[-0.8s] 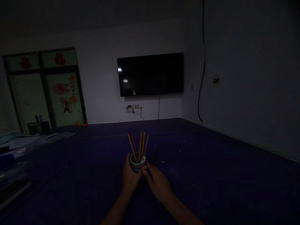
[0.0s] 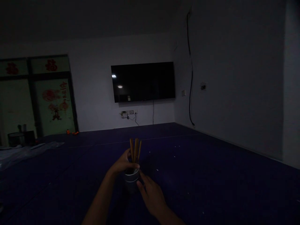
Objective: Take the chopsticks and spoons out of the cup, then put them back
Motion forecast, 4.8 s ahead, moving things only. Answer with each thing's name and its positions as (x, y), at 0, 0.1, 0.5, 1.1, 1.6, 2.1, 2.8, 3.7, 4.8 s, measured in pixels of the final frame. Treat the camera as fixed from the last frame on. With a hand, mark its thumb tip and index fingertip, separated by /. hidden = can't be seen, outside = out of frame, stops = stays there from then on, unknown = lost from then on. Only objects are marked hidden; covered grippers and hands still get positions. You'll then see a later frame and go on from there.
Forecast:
bunch of wooden chopsticks: (135, 157) (136, 157) (137, 158) (137, 158) (136, 158) (136, 159) (132, 159) stops
left hand: (139, 168)/(136, 150) (140, 168)/(137, 151) (140, 173)/(140, 160) (140, 172)/(139, 163) (139, 173)/(139, 167) (138, 174)/(139, 169) (136, 173)/(137, 167) (133, 177)/(135, 172) (133, 175)/(135, 172)

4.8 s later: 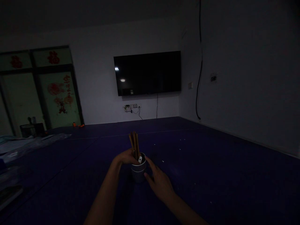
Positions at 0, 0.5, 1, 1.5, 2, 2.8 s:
bunch of wooden chopsticks: (136, 150) (136, 150) (136, 149) (135, 147) (133, 143) (125, 134)
white ceramic soup spoon: (140, 161) (140, 160) (139, 159) (139, 157) (138, 156) (135, 147)

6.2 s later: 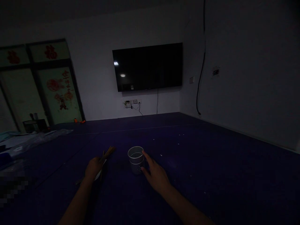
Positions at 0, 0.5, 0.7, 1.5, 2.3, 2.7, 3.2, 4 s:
grey cup: (136, 160) (136, 160) (136, 160) (136, 160) (136, 160) (136, 158) (116, 151) (116, 152)
bunch of wooden chopsticks: (101, 161) (98, 161) (98, 161) hidden (94, 167) stops
left hand: (105, 158)/(103, 164) (99, 161)/(98, 166) (98, 162)/(98, 166) unknown

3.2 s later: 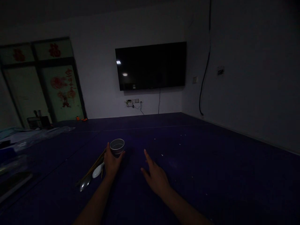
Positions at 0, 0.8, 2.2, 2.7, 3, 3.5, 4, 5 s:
bunch of wooden chopsticks: (96, 165) (96, 165) (96, 165) (96, 165) (96, 165) (98, 159) stops
white ceramic soup spoon: (98, 170) (98, 170) (109, 159) (110, 165) (110, 161) (104, 161) (99, 169) (99, 169)
metal spoon: (86, 182) (86, 182) (86, 182) (86, 182) (86, 182) (86, 182) (78, 185) hidden
left hand: (124, 151)/(108, 142) (109, 148)/(101, 145) (109, 161)/(106, 161) (111, 161)/(108, 162) (111, 161)/(108, 163) (105, 162)/(101, 163) (93, 164)/(94, 164) (96, 163)/(92, 165)
right hand: (144, 169)/(146, 151) (144, 169)/(145, 151) (143, 169)/(144, 153) (143, 169)/(143, 153) (143, 169)/(144, 153) (143, 170)/(143, 153) (143, 170)/(143, 154) (142, 170)/(142, 156)

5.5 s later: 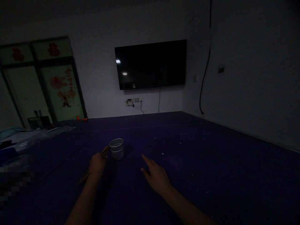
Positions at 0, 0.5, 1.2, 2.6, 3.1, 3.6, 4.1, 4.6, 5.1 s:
left hand: (104, 158)/(104, 161) (111, 160)/(111, 164) (95, 163)/(92, 166) unknown

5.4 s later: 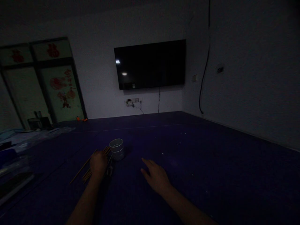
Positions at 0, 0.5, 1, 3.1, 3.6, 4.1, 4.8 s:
bunch of wooden chopsticks: (89, 172) (101, 157) (100, 157) (102, 157) hidden hidden (117, 133)
left hand: (104, 157)/(104, 158) (97, 159)/(91, 164) (101, 159)/(97, 161) (104, 158)/(99, 165) unknown
right hand: (143, 170)/(141, 159) (143, 169)/(141, 159) (142, 170)/(141, 159) (142, 170)/(141, 162) (142, 170)/(140, 163) (142, 170)/(140, 162) (145, 162)/(141, 157)

